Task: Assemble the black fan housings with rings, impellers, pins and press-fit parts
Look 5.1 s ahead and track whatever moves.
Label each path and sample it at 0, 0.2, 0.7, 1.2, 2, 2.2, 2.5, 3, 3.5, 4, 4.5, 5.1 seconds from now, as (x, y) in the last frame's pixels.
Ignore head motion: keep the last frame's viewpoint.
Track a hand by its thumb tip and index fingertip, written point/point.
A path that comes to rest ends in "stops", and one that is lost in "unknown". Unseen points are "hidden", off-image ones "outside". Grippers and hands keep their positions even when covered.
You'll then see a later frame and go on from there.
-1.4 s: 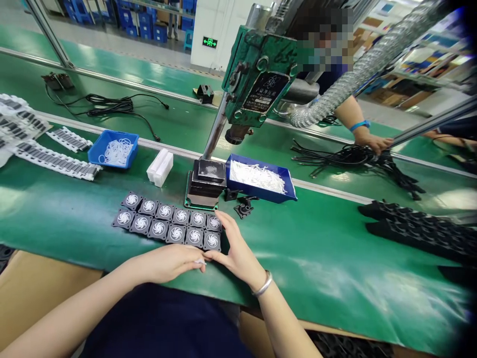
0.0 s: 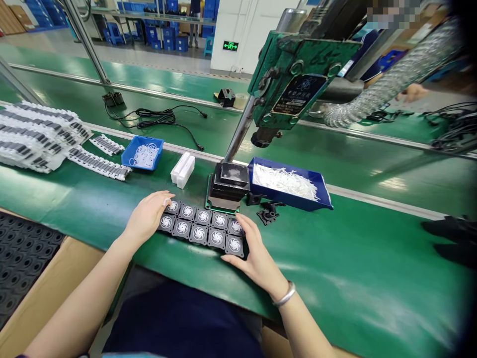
bunch of small white pins: (167, 202) (165, 203) (190, 230) (223, 267) (228, 264) (230, 262) (230, 265) (217, 262) (205, 252) (209, 259) (207, 255) (202, 251)
left hand: (167, 201)/(170, 208) (166, 202)/(170, 207) (172, 220)/(181, 229) (229, 269)/(226, 293) (235, 266)/(244, 270) (236, 263)/(244, 270) (237, 267)/(242, 282) (224, 263)/(228, 282) (215, 254)/(220, 271) (217, 259)/(223, 274) (213, 256)/(215, 276) (210, 254)/(214, 264)
right hand: (223, 255)/(236, 215) (224, 254)/(237, 216) (238, 254)/(252, 218) (233, 267)/(234, 276) (245, 241)/(241, 241) (238, 242)/(243, 239) (239, 259)/(237, 246) (220, 260)/(230, 266) (226, 212)/(224, 214) (219, 213)/(222, 217) (211, 253)/(212, 258) (226, 233)/(220, 231)

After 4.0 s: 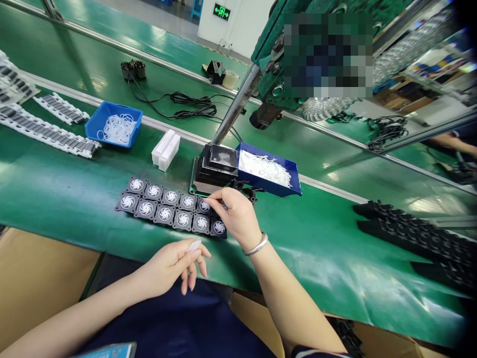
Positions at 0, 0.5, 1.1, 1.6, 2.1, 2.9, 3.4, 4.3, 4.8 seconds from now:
bunch of small white pins: (194, 246) (192, 242) (187, 239) (187, 239) (187, 241) (183, 242) (174, 237) stops
left hand: (204, 247)/(207, 259) (199, 243)/(200, 262) (196, 242)/(199, 250) (196, 240)/(199, 252) (196, 241)/(199, 253) (188, 244)/(196, 260) (180, 236)/(189, 248) (181, 241)/(194, 248) (179, 240)/(192, 248)
right hand: (205, 199)/(209, 203) (198, 241)/(198, 246) (213, 219)/(207, 218) (212, 219)/(208, 218) (209, 220)/(204, 218) (186, 244)/(191, 249) (192, 195)/(188, 196) (193, 203)/(189, 192) (200, 195)/(203, 179)

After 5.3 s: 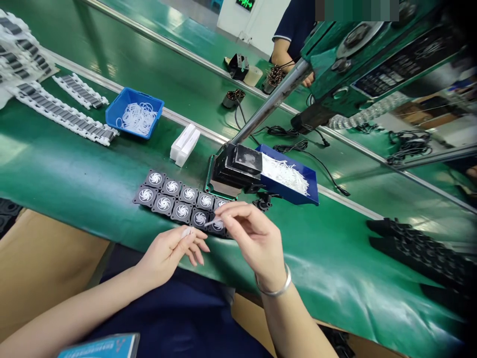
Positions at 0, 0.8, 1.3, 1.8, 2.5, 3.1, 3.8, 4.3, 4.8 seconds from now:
bunch of small white pins: (188, 232) (190, 236) (177, 229) (175, 227) (174, 229) (170, 229) (158, 225) (158, 227) (161, 229)
left hand: (195, 234)/(206, 241) (196, 238)/(205, 248) (185, 230)/(198, 236) (183, 230)/(192, 238) (181, 230)/(194, 239) (177, 230)/(187, 237) (164, 226)/(180, 231) (163, 226)/(175, 237) (166, 228)/(179, 238)
right hand: (221, 219)/(220, 221) (215, 222)/(220, 208) (202, 211)/(202, 213) (196, 188)/(191, 187) (188, 221)/(189, 227) (186, 208)/(191, 200) (184, 188)/(182, 190) (169, 181)/(176, 173) (172, 181)/(168, 182)

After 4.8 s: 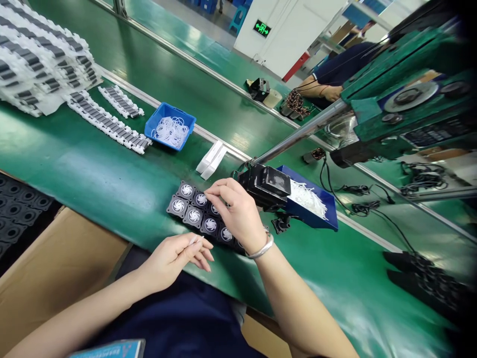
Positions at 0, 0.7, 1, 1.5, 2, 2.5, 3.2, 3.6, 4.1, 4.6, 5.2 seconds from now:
bunch of small white pins: (195, 241) (193, 237) (187, 236) (187, 239) (179, 231) (181, 231) (183, 232) (182, 232) hidden hidden hidden
left hand: (202, 241)/(211, 252) (200, 238)/(210, 249) (195, 238)/(202, 248) (196, 239)/(202, 248) (187, 234)/(200, 237) (188, 234)/(198, 240) (188, 234)/(198, 240) (187, 233)/(193, 252) (186, 237)/(198, 243) (187, 237)/(197, 246) (231, 266)/(234, 269)
right hand: (209, 195)/(205, 195) (206, 228)/(207, 233) (205, 213)/(199, 211) (211, 215)/(212, 205) (203, 200)/(201, 202) (193, 181)/(188, 178) (190, 183)/(199, 175) (181, 232)/(188, 240) (184, 201)/(180, 198) (198, 211)/(203, 197) (326, 196)/(310, 202)

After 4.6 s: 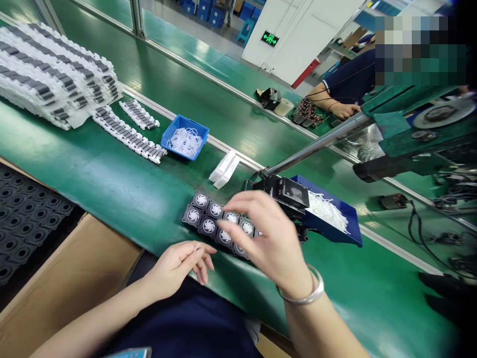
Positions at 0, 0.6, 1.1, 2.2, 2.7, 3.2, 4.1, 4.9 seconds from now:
black square housing with white impeller: hidden (322, 282) (322, 282) (322, 282) (335, 306) (347, 327) (333, 298) (344, 311)
black plastic cover with nozzle: (300, 237) (300, 237) (300, 237) (306, 230) (275, 247) (292, 271) (290, 288) (279, 279)
left hand: (206, 248)/(215, 258) (252, 283)/(254, 285) (210, 255)/(216, 229) unknown
right hand: (220, 224)/(224, 210) (355, 212)/(336, 217) (356, 208)/(348, 203) (320, 234)/(324, 228) (283, 265)/(290, 259) (309, 285)/(318, 282) (323, 306)/(334, 302) (303, 298)/(309, 292)

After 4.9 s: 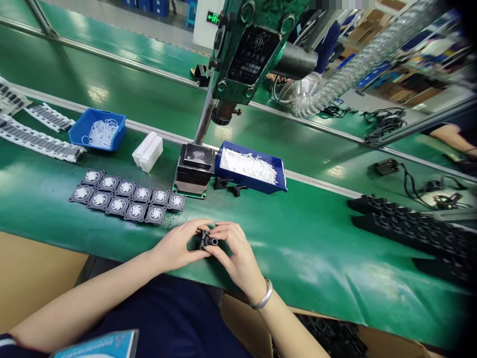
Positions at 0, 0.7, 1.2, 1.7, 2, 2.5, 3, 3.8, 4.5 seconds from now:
black square housing with white impeller: (203, 241) (198, 142) (205, 138) (218, 157) (292, 234) (453, 259) hidden hidden hidden
black square housing with white impeller: (177, 202) (177, 202) (177, 202) (177, 202) (177, 202) hidden hidden (178, 204) (213, 239)
black plastic cover with nozzle: (210, 240) (203, 137) (209, 134) (218, 152) (264, 220) (437, 254) hidden hidden hidden
black plastic cover with nozzle: (235, 190) (235, 190) (235, 190) (235, 190) (235, 190) (235, 190) (235, 190) (238, 187) (228, 227)
left hand: (208, 252)/(211, 223) (207, 151)/(203, 134) (212, 146)/(206, 131) (214, 164)/(208, 145) (249, 233)/(253, 216) (246, 258)/(252, 244) unknown

